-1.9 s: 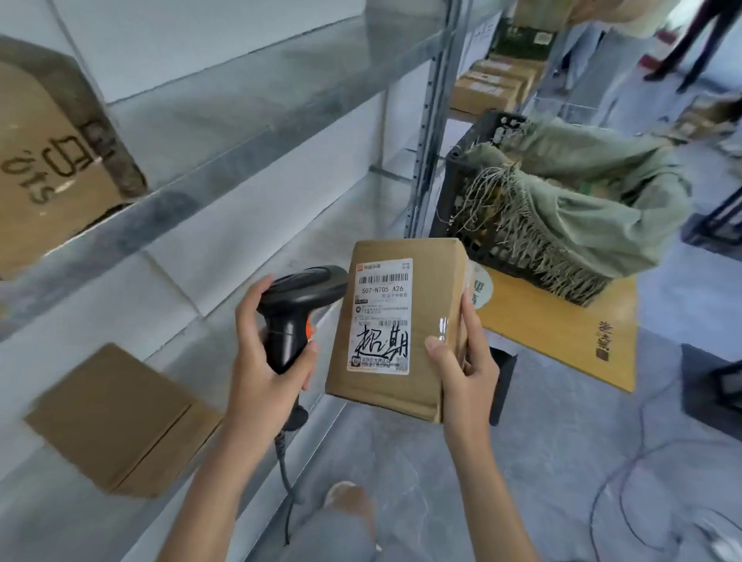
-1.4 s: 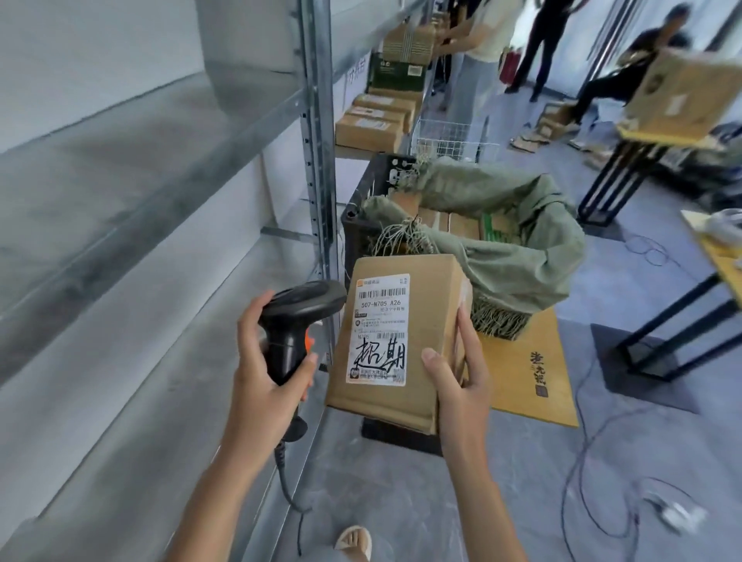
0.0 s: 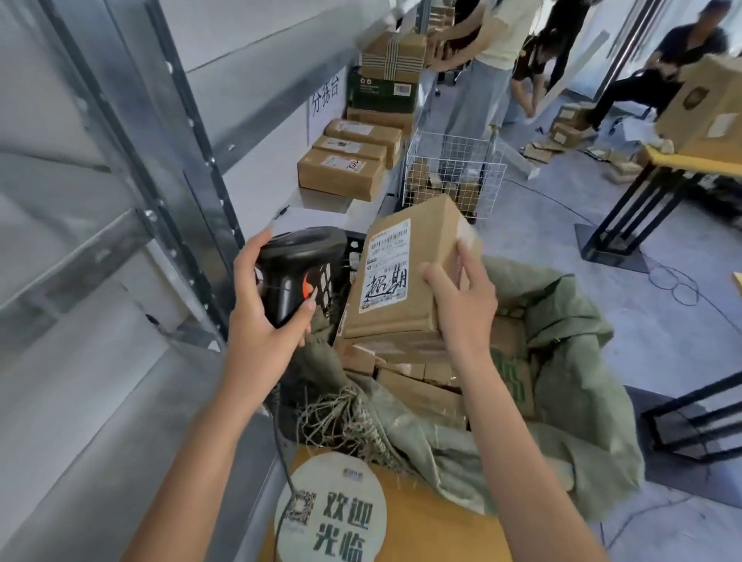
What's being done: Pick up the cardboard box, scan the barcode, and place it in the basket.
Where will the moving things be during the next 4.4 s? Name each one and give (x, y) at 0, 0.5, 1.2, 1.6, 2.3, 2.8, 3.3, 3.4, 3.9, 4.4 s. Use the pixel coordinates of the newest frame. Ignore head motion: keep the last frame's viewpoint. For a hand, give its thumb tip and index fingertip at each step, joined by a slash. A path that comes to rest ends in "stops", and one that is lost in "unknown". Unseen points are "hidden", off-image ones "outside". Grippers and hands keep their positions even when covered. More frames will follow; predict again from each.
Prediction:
black barcode scanner: (292, 267) (269, 260) (269, 263) (275, 263) (204, 396) hidden hidden hidden hidden hidden
cardboard box with red-printed tape and handwritten label: (406, 278) (360, 276) (355, 277) (357, 279) (357, 279) (357, 279) hidden hidden hidden hidden
left hand: (304, 300)/(272, 235) (284, 294)/(250, 237) (284, 294)/(252, 236) (285, 298)/(256, 240) (237, 416)/(174, 373) unknown
right hand: (425, 266)/(460, 237) (319, 257)/(360, 238) (315, 263)/(353, 243) (325, 263)/(355, 241) (282, 343)/(297, 294) outside unknown

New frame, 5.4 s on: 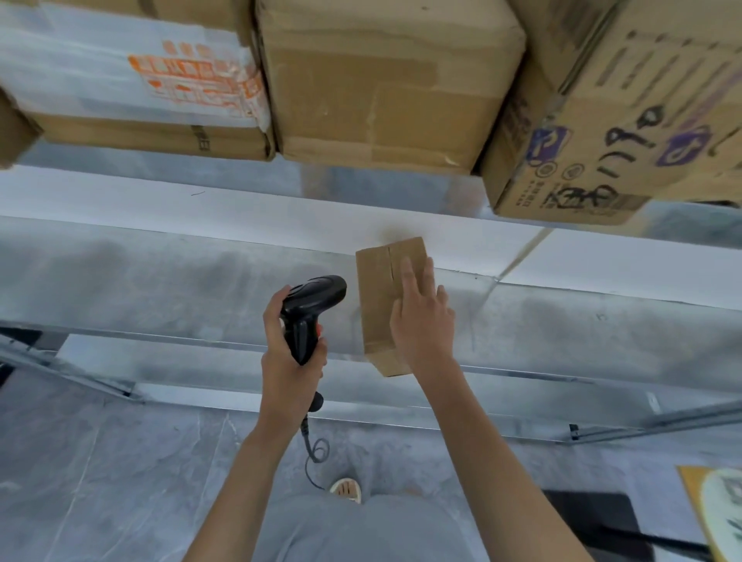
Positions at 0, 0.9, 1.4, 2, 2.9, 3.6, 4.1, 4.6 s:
black barcode scanner: (306, 308) (297, 325) (312, 345) (315, 353) (371, 330) outside outside outside
plain cardboard box with white and blue label: (394, 304) (410, 301) (409, 318) (422, 311) (470, 328) outside outside outside
left hand: (318, 338)/(297, 289) (311, 355)/(286, 307) (325, 381)/(302, 324) (316, 390)/(303, 317) (367, 366)/(366, 296) (730, 427)/outside outside outside
right hand: (401, 296)/(410, 258) (399, 301)/(426, 266) (410, 336)/(446, 295) (426, 328)/(462, 288) (476, 345)/(520, 306) outside outside outside

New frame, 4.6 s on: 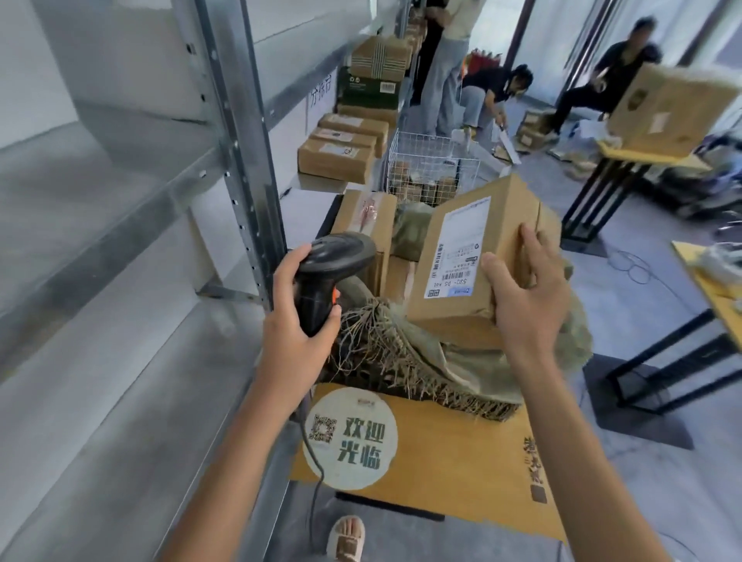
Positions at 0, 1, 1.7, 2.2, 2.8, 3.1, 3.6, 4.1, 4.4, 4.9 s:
black barcode scanner: (325, 270) (334, 233) (349, 235) (350, 228) (350, 218) (294, 309) outside hidden hidden hidden
plain cardboard box with white and blue label: (481, 262) (421, 247) (416, 252) (415, 251) (415, 267) (415, 267) (415, 267) hidden hidden hidden
left hand: (336, 305)/(308, 245) (343, 265)/(321, 215) (360, 266)/(342, 213) (361, 257)/(342, 204) (359, 249)/(342, 192) (317, 333)/(272, 289) unknown
right hand: (489, 254)/(527, 222) (416, 228)/(428, 222) (396, 239)/(411, 231) (402, 240)/(411, 227) (392, 204)/(393, 183) (319, 243)/(311, 214) outside unknown

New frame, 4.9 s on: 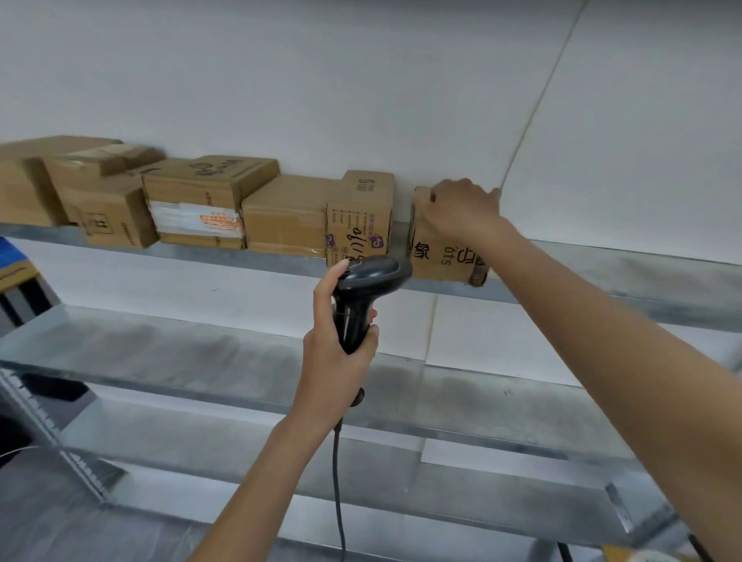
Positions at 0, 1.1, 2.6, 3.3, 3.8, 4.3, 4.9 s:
black barcode scanner: (363, 290) (332, 413) (313, 463) (317, 458) (303, 446) (332, 478) (333, 484)
worn cardboard box with black printed pattern: (449, 235) (434, 467) (414, 466) (393, 454) (425, 425) (418, 417) (423, 402)
left hand: (374, 329)/(346, 263) (348, 443)/(316, 392) (344, 488)/(297, 441) (339, 480)/(294, 437) (318, 484)/(287, 422) (343, 511)/(322, 451) (338, 523)/(324, 457)
right hand: (423, 192)/(440, 212) (428, 459)/(448, 414) (424, 493)/(450, 434) (398, 481)/(431, 426) (437, 454)/(463, 405) (423, 442)/(445, 394) (426, 428)/(449, 385)

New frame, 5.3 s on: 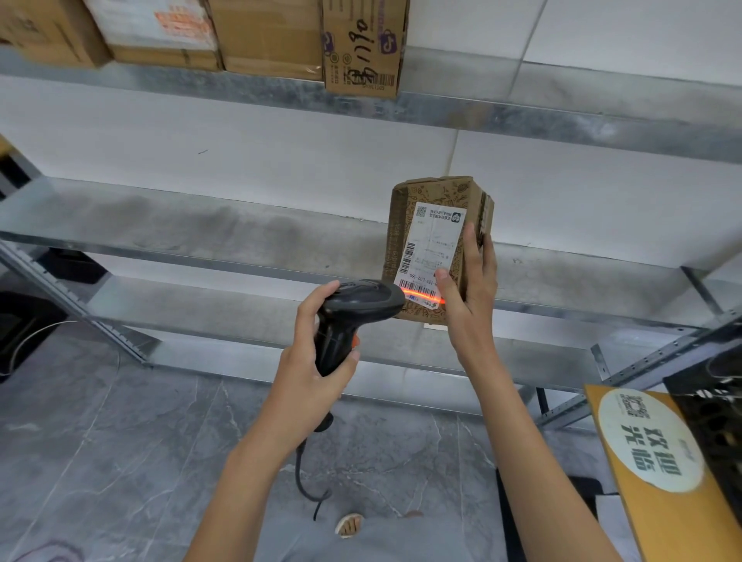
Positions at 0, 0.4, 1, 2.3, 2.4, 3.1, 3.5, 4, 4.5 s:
black barcode scanner: (349, 313) (350, 311) (357, 312) (330, 278) (331, 280) (335, 276) (338, 271) (421, 206) (686, 229)
worn cardboard box with black printed pattern: (438, 249) (444, 251) (446, 247) (434, 267) (431, 266) (411, 260) (412, 254) (528, 240) outside
left hand: (355, 349)/(339, 285) (356, 349)/(340, 285) (362, 350)/(348, 288) (303, 317)/(333, 260) (296, 314)/(334, 267) (302, 304)/(338, 262) (303, 302)/(340, 258) (410, 244)/(423, 176) (661, 265)/(709, 196)
right hand: (444, 266)/(473, 222) (449, 265)/(480, 223) (453, 267)/(484, 222) (447, 266)/(448, 209) (444, 265)/(442, 208) (421, 258)/(418, 200) (423, 253)/(423, 196) (529, 244)/(561, 195) outside

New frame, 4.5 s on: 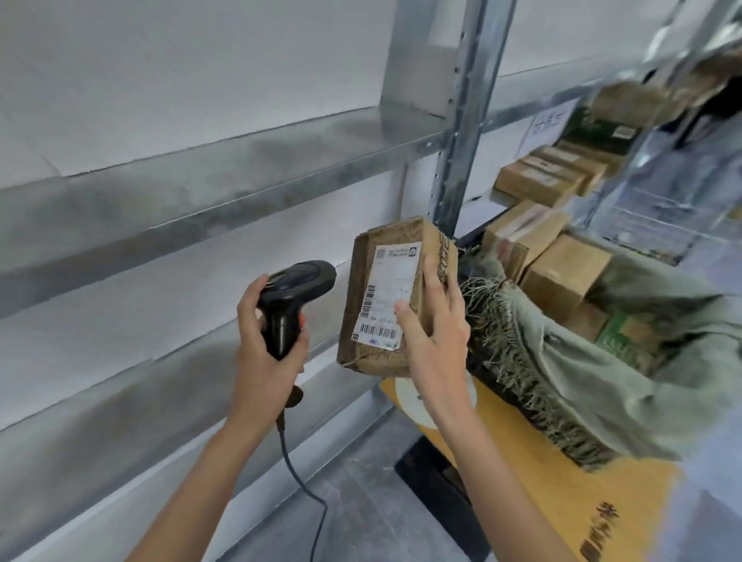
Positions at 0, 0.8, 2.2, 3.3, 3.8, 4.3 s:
black barcode scanner: (290, 299) (541, 203) (555, 214) (220, 278) outside hidden
worn cardboard box with black printed pattern: (394, 298) (678, 280) (627, 286) hidden hidden hidden
left hand: (306, 328)/(273, 275) (536, 236)/(545, 176) (550, 242)/(551, 193) (252, 313)/(192, 245) unknown
right hand: (397, 300)/(428, 250) (674, 270)/(718, 247) (601, 254)/(629, 245) (276, 268)/(264, 220) outside outside

